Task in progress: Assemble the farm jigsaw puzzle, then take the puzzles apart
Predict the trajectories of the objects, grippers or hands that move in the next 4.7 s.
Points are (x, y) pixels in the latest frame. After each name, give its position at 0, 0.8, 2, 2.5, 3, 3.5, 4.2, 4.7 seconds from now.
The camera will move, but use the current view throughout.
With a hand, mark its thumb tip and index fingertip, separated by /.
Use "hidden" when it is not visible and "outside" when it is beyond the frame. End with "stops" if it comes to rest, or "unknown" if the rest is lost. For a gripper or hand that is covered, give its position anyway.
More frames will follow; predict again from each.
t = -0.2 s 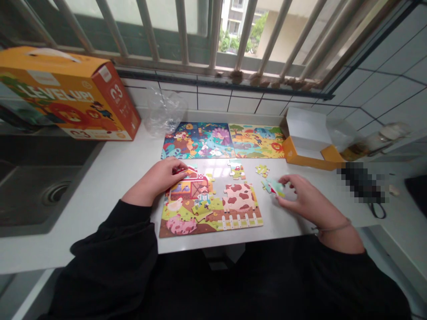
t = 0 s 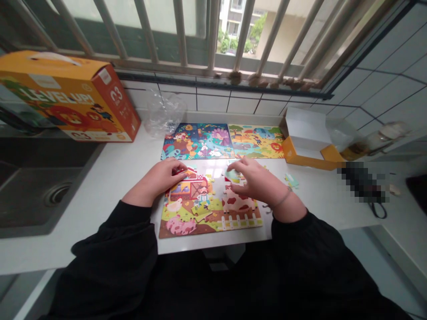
light blue puzzle piece with red barn roof: (233, 176) (199, 169) (203, 168) stops
pale blue and yellow-green puzzle piece: (292, 181) (292, 181) (264, 171) (212, 168) (212, 168) (212, 167) (211, 167) (220, 166)
left hand: (188, 173)/(186, 173) (193, 176)/(196, 177) (194, 175)/(196, 173) stops
right hand: (233, 184)/(229, 173) (202, 174)/(201, 177) (264, 176)/(263, 167) (219, 173)/(210, 172) (220, 172)/(210, 171) (219, 172)/(211, 171) (214, 174)/(209, 174) (223, 172)/(216, 167)

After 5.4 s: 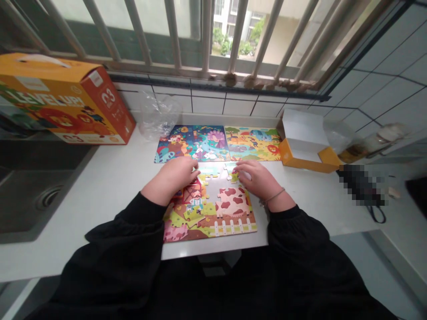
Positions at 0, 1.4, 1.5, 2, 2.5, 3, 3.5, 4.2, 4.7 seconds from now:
yellow-green puzzle piece: (257, 173) (257, 173) (257, 173) (257, 173) (257, 173) (262, 168) (208, 181) (211, 180) (213, 180)
left hand: (197, 172)/(195, 175) (202, 173)/(204, 168) stops
right hand: (240, 173)/(234, 172) (243, 185)/(244, 184) (242, 185)/(242, 187) (244, 184)/(244, 186) (265, 175)/(262, 169) (261, 174)/(262, 167) (213, 180)/(213, 175) (216, 179)/(222, 180) (216, 179)/(219, 172)

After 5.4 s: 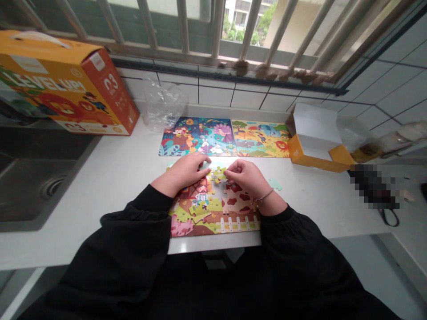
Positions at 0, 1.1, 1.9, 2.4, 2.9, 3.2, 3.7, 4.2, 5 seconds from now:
light blue sky puzzle piece: (276, 185) (276, 185) (257, 173) (229, 167) stops
right hand: (222, 174)/(228, 174) (234, 165)/(236, 169) (259, 181)/(260, 164) (237, 171)/(227, 172) (229, 174)/(226, 173) (229, 173)/(227, 172) (227, 172)/(226, 167) stops

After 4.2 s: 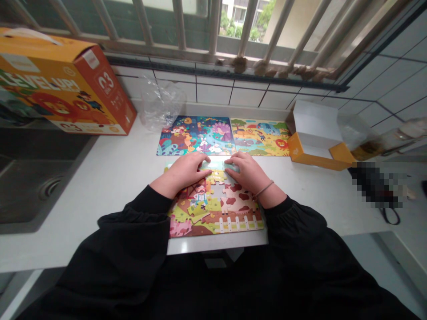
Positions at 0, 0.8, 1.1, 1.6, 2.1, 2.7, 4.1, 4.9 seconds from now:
green grass puzzle piece: (199, 211) (199, 211) (199, 211) (199, 211) (199, 211) (208, 201) (232, 178) (233, 179)
left hand: (210, 172)/(209, 163) (210, 171)/(209, 163) (210, 171)/(209, 163) (210, 172)/(209, 163) (210, 172)/(209, 163) (209, 171)/(209, 163) (180, 153)/(176, 142) (189, 151)/(182, 135)
right hand: (226, 169)/(224, 165) (227, 168)/(225, 165) (232, 162)/(226, 161) (231, 168)/(228, 163) (220, 177)/(218, 174) (212, 209)/(207, 196) (227, 184)/(225, 179) (227, 183)/(226, 181)

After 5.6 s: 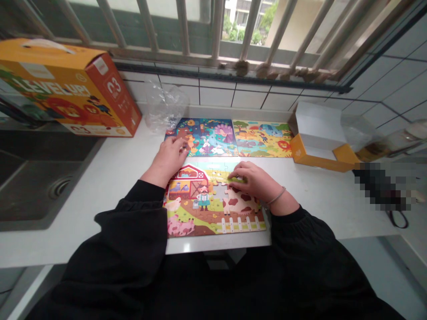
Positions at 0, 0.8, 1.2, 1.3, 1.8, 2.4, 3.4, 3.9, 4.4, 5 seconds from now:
cow face puzzle piece: (183, 147) (217, 182) (223, 189) stops
left hand: (186, 151)/(187, 145) (217, 180)/(215, 182) (221, 183)/(221, 186) (220, 183)/(222, 186) (219, 182)/(219, 186) (214, 177)/(214, 178) stops
right hand: (230, 184)/(229, 181) (230, 183)/(229, 181) (232, 182)/(230, 180) (230, 182)/(229, 179) (223, 204)/(223, 190) (220, 205)/(218, 189) (219, 200)/(217, 190) (219, 200)/(217, 189) (220, 201)/(218, 189) (220, 196)/(216, 190)

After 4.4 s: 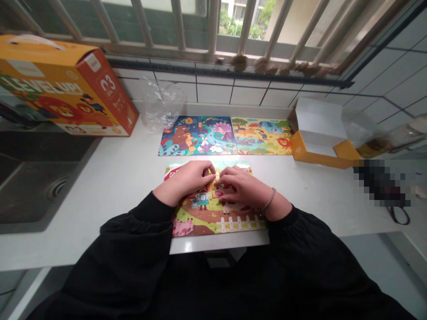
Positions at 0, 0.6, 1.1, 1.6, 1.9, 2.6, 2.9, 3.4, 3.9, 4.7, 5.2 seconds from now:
left hand: (213, 177)/(213, 177) (213, 178)/(213, 177) (215, 179)/(212, 176) (214, 180)/(213, 163) (207, 190)/(204, 171) (191, 201)/(181, 179) (194, 203)/(184, 181) (196, 204)/(185, 181) (199, 205)/(187, 181) (209, 195)/(206, 176) (185, 200)/(182, 185)
right hand: (219, 200)/(217, 188) (219, 195)/(215, 189) (218, 195)/(220, 187) (216, 186)/(216, 165) (219, 184)/(217, 164) (232, 199)/(235, 179) (231, 199)/(232, 178) (231, 192)/(233, 180) (233, 193)/(232, 178) (218, 191)/(218, 172) (242, 202)/(242, 181)

